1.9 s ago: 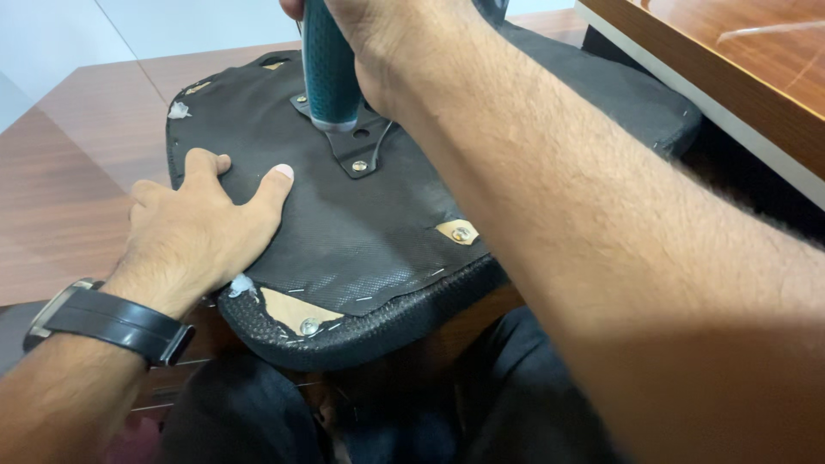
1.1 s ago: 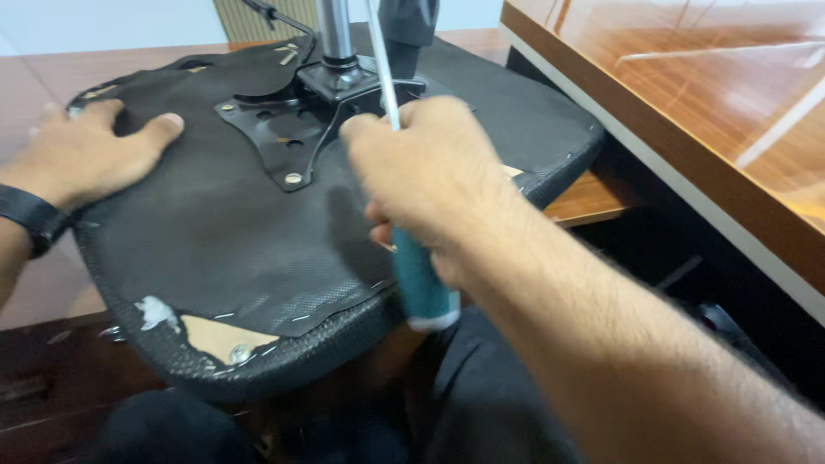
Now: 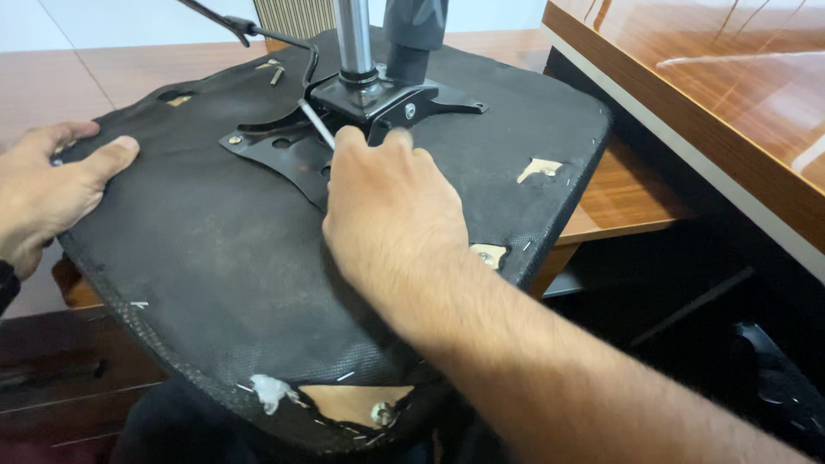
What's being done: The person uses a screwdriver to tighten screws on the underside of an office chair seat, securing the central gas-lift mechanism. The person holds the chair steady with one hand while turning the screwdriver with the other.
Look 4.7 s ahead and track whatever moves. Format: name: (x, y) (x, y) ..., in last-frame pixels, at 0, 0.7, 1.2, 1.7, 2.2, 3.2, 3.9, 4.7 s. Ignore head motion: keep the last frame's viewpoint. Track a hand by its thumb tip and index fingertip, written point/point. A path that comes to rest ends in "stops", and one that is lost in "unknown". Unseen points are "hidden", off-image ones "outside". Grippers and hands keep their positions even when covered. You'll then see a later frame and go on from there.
teal and light blue screwdriver: (322, 131) (303, 103) (394, 135) hidden hidden (436, 176) (409, 158) (388, 206)
black office chair seat with gas lift: (316, 193) (297, 189) (300, 196) (294, 208) (308, 205) (346, 197) (359, 208) (468, 240)
left hand: (127, 150)/(77, 137) (80, 201)/(23, 186) (173, 196)/(106, 174) (205, 207)/(132, 184) (248, 215)/(162, 195) (210, 182)/(156, 163) (213, 192)/(154, 172) (311, 205)/(274, 156)
right hand: (343, 202)/(357, 174) (347, 140)/(344, 115) (351, 63)/(368, 74) outside outside/(291, 9) (391, 183)/(415, 159) (397, 193)/(404, 163) (391, 222)/(401, 221)

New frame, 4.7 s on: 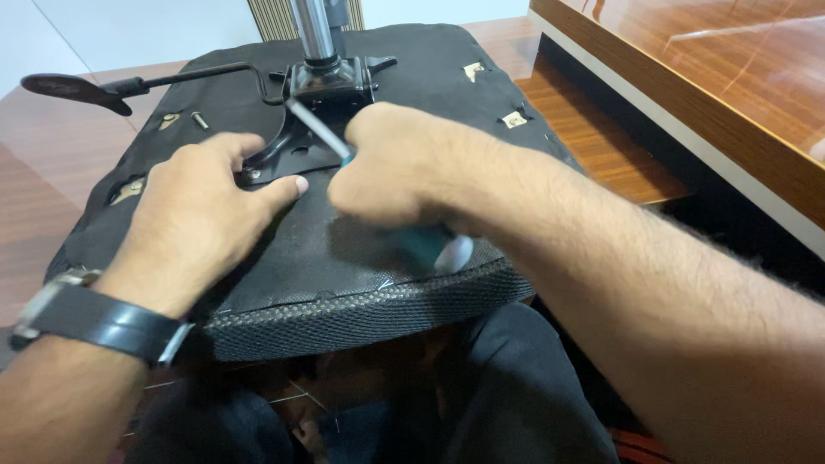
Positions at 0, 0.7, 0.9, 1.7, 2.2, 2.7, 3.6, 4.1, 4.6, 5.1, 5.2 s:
teal and light blue screwdriver: (361, 174) (277, 118) (262, 168) (271, 197) (270, 193) (263, 184) (275, 186) (236, 156) (264, 154) (273, 167) (279, 163)
left hand: (289, 190)/(245, 149) (305, 181)/(295, 162) (304, 188)/(294, 174) (302, 205)/(288, 199) (305, 201)/(286, 193) (299, 198)/(295, 192) (307, 197)/(300, 174) (291, 180)/(291, 168) (299, 185)/(292, 173) (306, 184)/(307, 166) (303, 188)/(301, 176)
right hand: (365, 187)/(377, 188) (258, 161)/(267, 105) (242, 213)/(253, 120) (224, 243)/(273, 150) (228, 232)/(281, 148) (235, 226)/(259, 128) (243, 214)/(268, 134) (242, 189)/(255, 109) (262, 190)/(267, 125) (269, 194)/(271, 137) (269, 193)/(273, 137)

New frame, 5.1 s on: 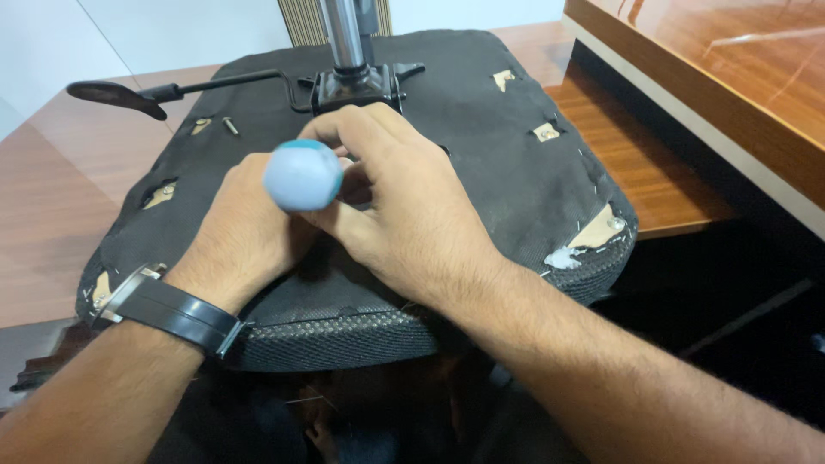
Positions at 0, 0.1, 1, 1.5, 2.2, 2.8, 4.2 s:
teal and light blue screwdriver: (304, 174) (311, 170) (311, 195) (337, 189) (308, 177) (298, 183) (292, 162)
left hand: (332, 188)/(333, 171) (329, 192)/(328, 180) (316, 201)/(322, 169) (312, 202)/(320, 171) (297, 195)/(304, 157) (301, 197)/(310, 152) (310, 197)/(316, 171)
right hand: (300, 200)/(304, 144) (300, 199)/(305, 145) (314, 203)/(285, 146) (298, 207)/(320, 155) (268, 198)/(270, 138) (268, 201)/(260, 140) (286, 181)/(296, 129)

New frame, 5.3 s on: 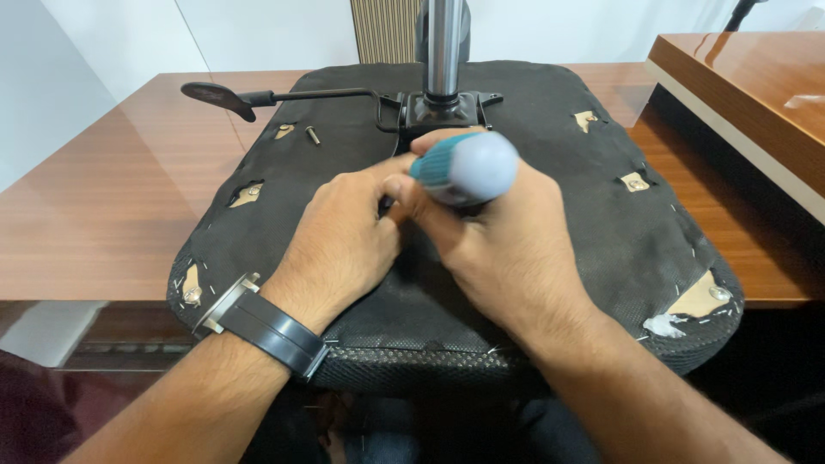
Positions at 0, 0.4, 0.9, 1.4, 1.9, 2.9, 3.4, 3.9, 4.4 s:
teal and light blue screwdriver: (458, 169) (426, 164) (405, 176) (384, 206) (386, 202) (381, 212) (403, 219) (368, 215) (375, 215)
left hand: (406, 204)/(425, 178) (405, 208)/(415, 193) (404, 218)/(404, 210) (401, 231)/(398, 222) (401, 224)/(399, 216) (403, 230)/(407, 207) (402, 229)/(399, 221) (394, 234)/(395, 202) (402, 234)/(401, 207)
right hand: (398, 195)/(416, 156) (397, 191)/(415, 156) (400, 208)/(401, 158) (388, 220)/(389, 170) (389, 218)/(393, 170) (384, 225)/(385, 175) (402, 228)/(378, 176) (388, 226)/(385, 177) (386, 223)/(381, 175)

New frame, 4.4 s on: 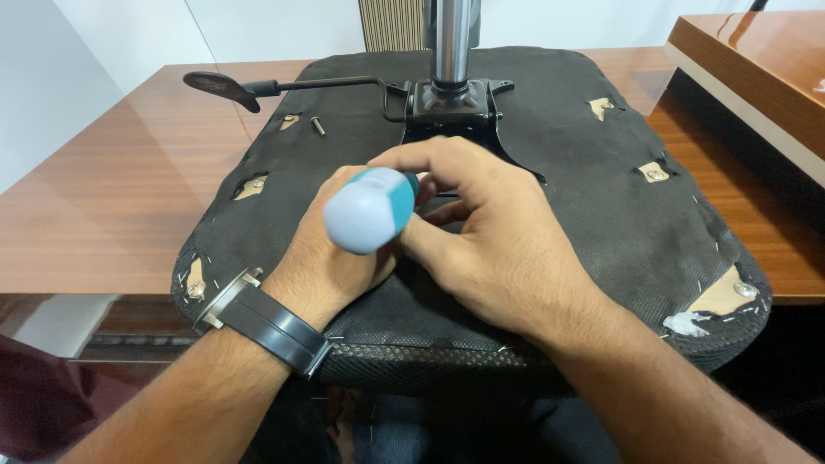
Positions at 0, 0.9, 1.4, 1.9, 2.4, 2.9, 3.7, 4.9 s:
teal and light blue screwdriver: (374, 208) (451, 191) (447, 189) (474, 170) (481, 142) (463, 124) (473, 145) (468, 130)
left hand: (403, 227)/(402, 200) (415, 202)/(420, 179) (417, 206)/(427, 170) (416, 187)/(442, 163) (431, 180)/(445, 158) (431, 181)/(445, 165) (428, 191)/(448, 152) (432, 187)/(435, 181)
right hand: (386, 216)/(380, 166) (419, 203)/(420, 141) (406, 202)/(419, 139) (413, 187)/(441, 139) (428, 175)/(444, 132) (431, 175)/(453, 124) (414, 174)/(450, 141) (415, 163)/(469, 107)

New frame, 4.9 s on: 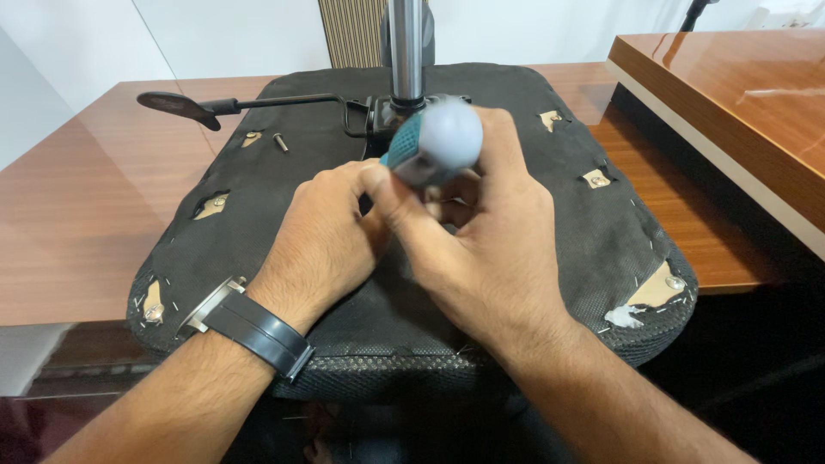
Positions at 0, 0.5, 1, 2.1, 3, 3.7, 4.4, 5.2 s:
teal and light blue screwdriver: (428, 146) (438, 160) (414, 143) (429, 143) (422, 130) (418, 148) (408, 134) (432, 132)
left hand: (399, 198)/(402, 193) (393, 203)/(415, 164) (402, 203)/(407, 187) (390, 187)/(398, 169) (391, 179)/(396, 168) (394, 183)/(394, 169) (396, 181)/(404, 174) (394, 186)/(397, 163)
right hand: (379, 177)/(428, 124) (373, 179)/(426, 123) (368, 186)/(405, 124) (384, 182)/(413, 144) (388, 180)/(414, 149) (373, 189)/(407, 160) (386, 187)/(406, 141) (386, 175)/(420, 147)

